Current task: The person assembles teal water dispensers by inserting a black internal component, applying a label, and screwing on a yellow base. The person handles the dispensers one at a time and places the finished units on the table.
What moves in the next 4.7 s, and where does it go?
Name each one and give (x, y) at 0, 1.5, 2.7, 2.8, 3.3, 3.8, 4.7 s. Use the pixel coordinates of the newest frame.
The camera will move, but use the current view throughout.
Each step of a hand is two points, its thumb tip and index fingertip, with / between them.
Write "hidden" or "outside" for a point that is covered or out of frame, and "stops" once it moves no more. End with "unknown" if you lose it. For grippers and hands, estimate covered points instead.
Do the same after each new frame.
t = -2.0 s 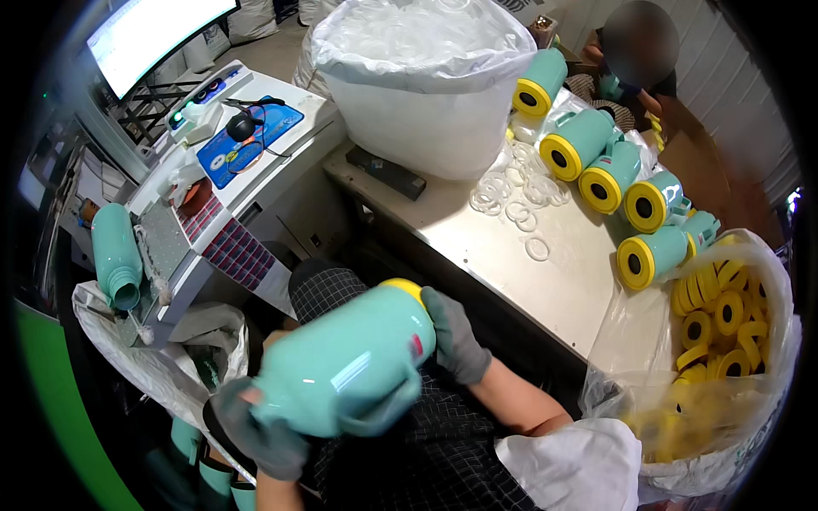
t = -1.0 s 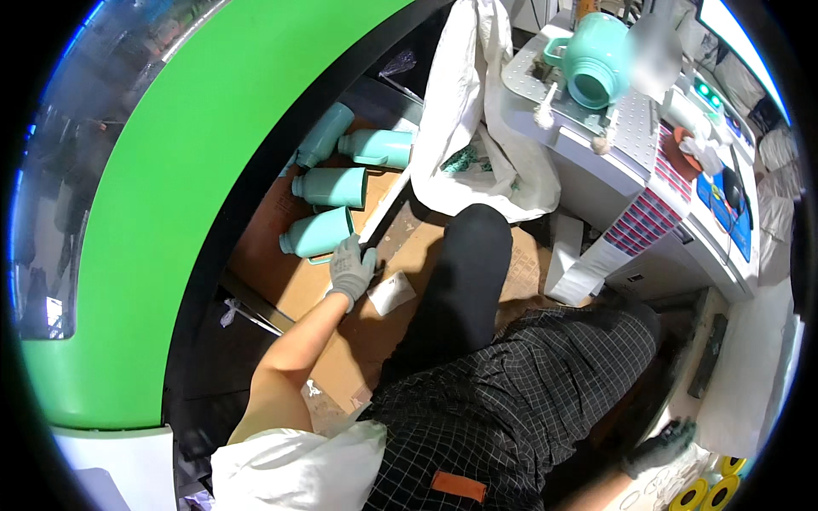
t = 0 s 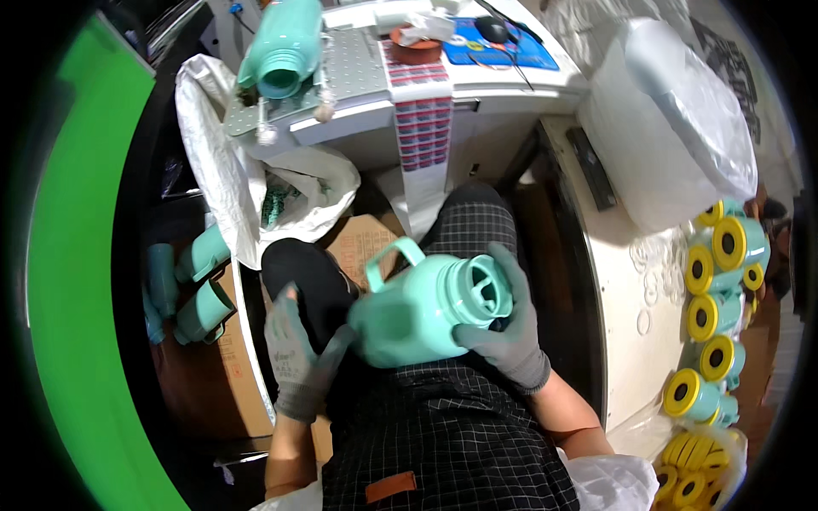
teal dispenser jug: (422, 308) (406, 322) (477, 300) (471, 309) (429, 301) (432, 306) (470, 333)
translucent white ring: hidden hidden (563, 233) (475, 258) (421, 283) hidden hidden
left hand: (354, 336)/(311, 296) (410, 364)/(397, 297) (455, 332)/(459, 247) (453, 333)/(471, 271) (435, 330)/(418, 300) (420, 286)/(426, 265) (492, 383)/(499, 330)
right hand: (454, 340)/(484, 249) (484, 248)/(490, 236) (567, 266)/(570, 253) (483, 301)/(490, 277) (430, 349)/(432, 311) (414, 345)/(424, 323) (524, 354)/(521, 330)

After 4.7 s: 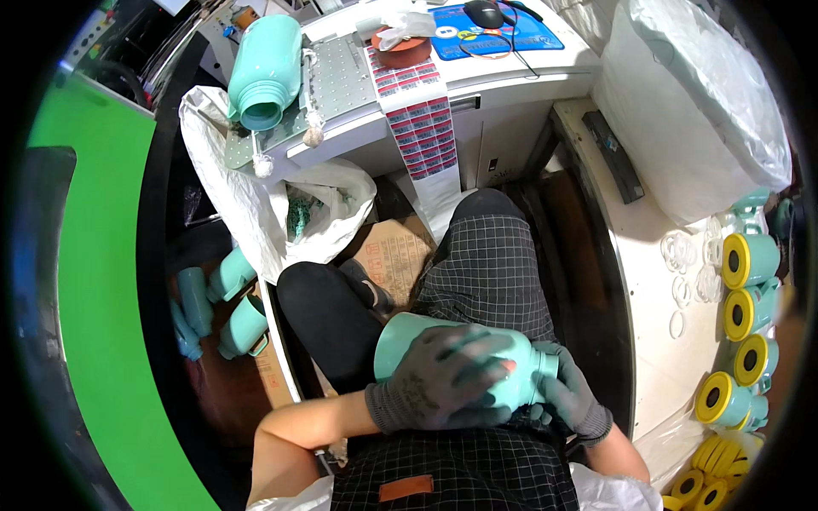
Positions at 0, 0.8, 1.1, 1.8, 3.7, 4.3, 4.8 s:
teal dispenser jug: (266, 69) (266, 69) (266, 69) (266, 69) (365, 348) (403, 320) (415, 300)
teal dispenser jug: (467, 365) (529, 256) (536, 255) (535, 258) (280, 47) (272, 63) (272, 63)
small red and grey label: hidden hidden (386, 121) (487, 224) hidden (433, 370) (432, 367)
left hand: (497, 409)/(502, 358) (390, 122)/(379, 109) (392, 119)/(384, 110) (470, 223)/(473, 221) (398, 357)/(363, 298) (369, 284)/(357, 235) (383, 246)/(375, 216)
right hand: (540, 371)/(539, 343) (554, 350)/(606, 300) (553, 352)/(606, 304) (537, 353)/(596, 309) (304, 136)/(294, 80) (712, 406)/(720, 419) (720, 446)/(730, 451)

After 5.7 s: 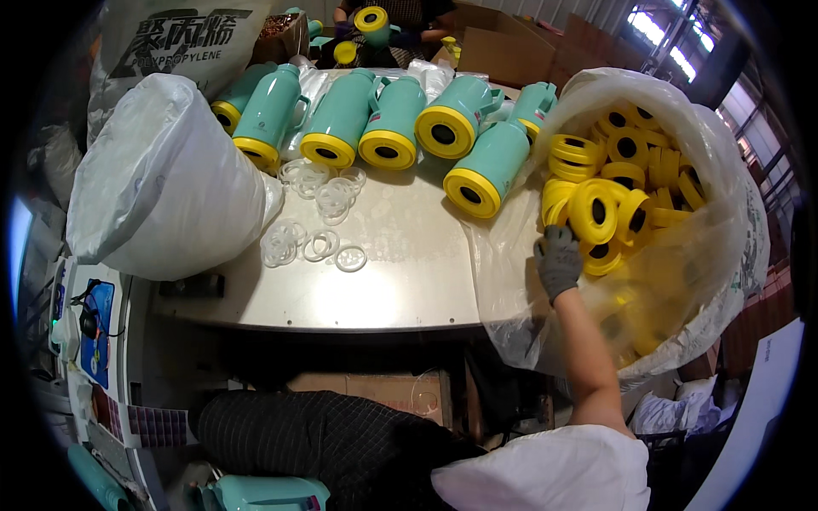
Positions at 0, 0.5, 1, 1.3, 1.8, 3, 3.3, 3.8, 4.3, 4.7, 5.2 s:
teal dispenser jug: (266, 496) (267, 506) outside (256, 476) (228, 503) (279, 372) (295, 72) hidden hidden hidden hidden
yellow round base: hidden (523, 251) (431, 235) (212, 399) (213, 451) (265, 170) (287, 127) (284, 116) stops
small red and grey label: (312, 503) (309, 505) (260, 491) (242, 457) (217, 464) hidden hidden hidden hidden hidden hidden
left hand: (206, 486)/(200, 479) (208, 496)/(203, 487) outside outside outside outside/(207, 501) (244, 490)/(204, 478) outside outside outside outside
right hand: (541, 244)/(549, 231) (507, 257)/(522, 228) (437, 237)/(441, 218) (224, 407)/(210, 375) (241, 473)/(216, 441) (298, 307)/(275, 304) (287, 116)/(295, 107) (261, 266)/(259, 251) (233, 466)/(223, 459) (247, 469)/(243, 467) outside

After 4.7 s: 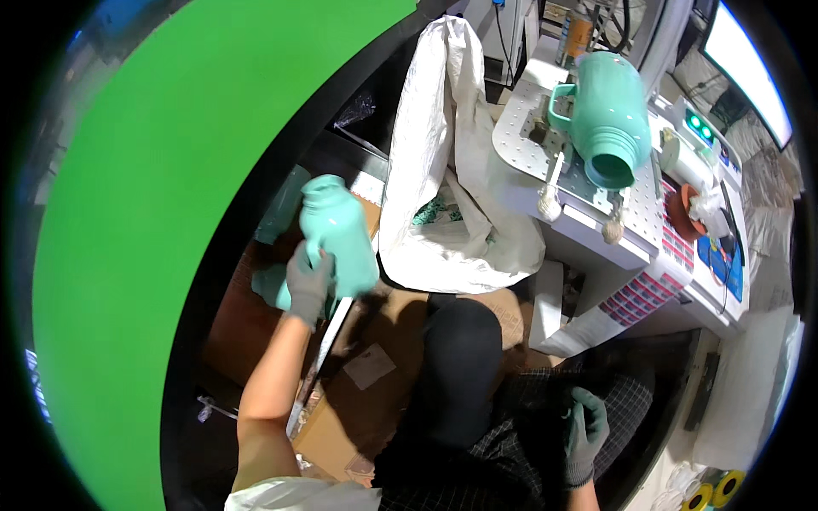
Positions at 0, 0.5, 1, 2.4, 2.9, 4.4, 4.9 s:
teal dispenser jug: (339, 239) (587, 496) (555, 471) (606, 491) (610, 494) (590, 492) (649, 437)
left hand: (333, 254)/(325, 247) (580, 423)/(584, 414) (557, 510)/(608, 474) (546, 475)/(597, 446) (567, 477)/(628, 452) (547, 496)/(574, 466) (623, 283)/(607, 272)
right hand: (577, 408)/(576, 397) (599, 503)/(610, 494) (563, 505)/(571, 489) outside (594, 461)/(609, 453) (565, 510)/(601, 484) (602, 493)/(645, 483)

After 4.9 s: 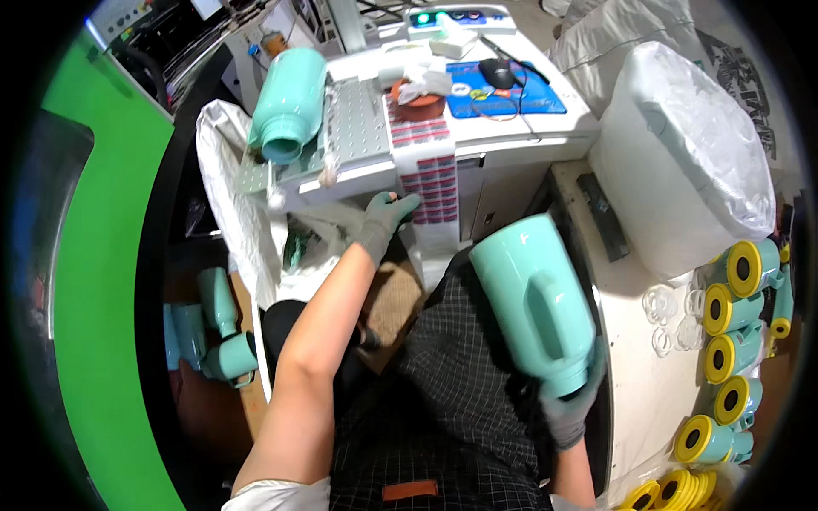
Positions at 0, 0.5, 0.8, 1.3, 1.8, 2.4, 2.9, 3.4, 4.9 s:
teal dispenser jug: (289, 102) (289, 102) (289, 102) (289, 102) (278, 102) (363, 378) (353, 376) (412, 382) (427, 347)
teal dispenser jug: (537, 304) (525, 307) (522, 310) (512, 315) (539, 236) (306, 94) (302, 88) (296, 102) (296, 102)
small red and grey label: hidden (405, 185) (467, 268) (475, 286) (523, 178) hidden hidden hidden hidden
left hand: (413, 198)/(401, 200) (405, 186)/(399, 176) (446, 266)/(449, 259) (463, 287)/(455, 282) (290, 162)/(308, 133) (409, 386)/(381, 324) (399, 391)/(371, 337) (377, 367)/(368, 321) (357, 333)/(363, 317)
right hand: (544, 383)/(601, 344) (516, 393)/(579, 350) (509, 393)/(572, 352) (499, 392)/(558, 366) (550, 335)/(615, 285) (313, 162)/(281, 133) (287, 172)/(265, 131) (631, 370)/(658, 359) (491, 373)/(523, 319)

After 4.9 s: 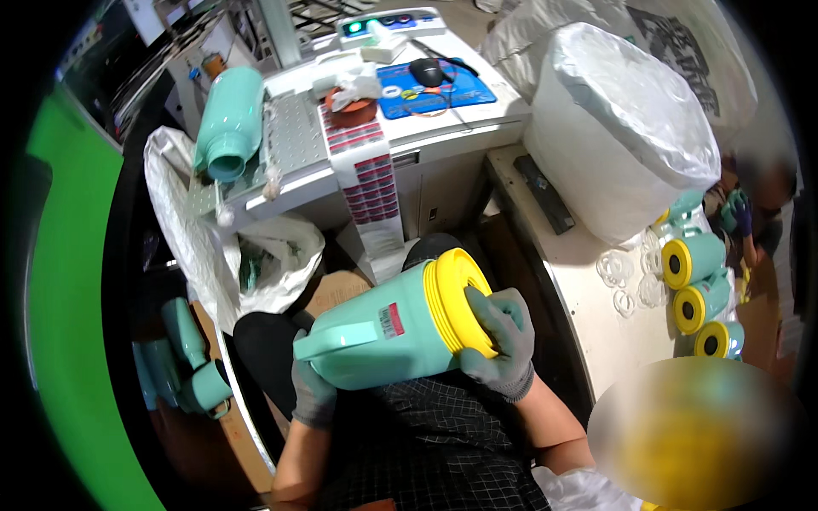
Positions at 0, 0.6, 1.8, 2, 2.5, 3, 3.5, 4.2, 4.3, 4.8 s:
teal dispenser jug: (381, 336) (411, 329) hidden hidden (704, 216) stops
teal dispenser jug: (204, 387) (204, 387) (204, 387) (208, 387) (209, 403) (347, 358) (362, 356) (367, 393) (344, 385) (348, 385)
yellow round base: (463, 304) (509, 285) (685, 224) stops
left hand: (317, 341)/(319, 325) (301, 341)/(293, 316) (249, 377)/(227, 380) (210, 379)/(216, 398) (216, 408)/(221, 400) (363, 405)/(319, 356) (445, 394)/(459, 344) (439, 416)/(466, 343) (411, 413)/(422, 333) (377, 425)/(381, 374)
right hand: (449, 352)/(469, 294) (508, 310)/(491, 290) (535, 271)/(523, 257) (487, 275)/(479, 256) (385, 314)/(379, 302) (399, 364)/(418, 302) (438, 396)/(430, 380) (487, 405)/(486, 390) (536, 367)/(538, 348) (413, 294)/(416, 268)

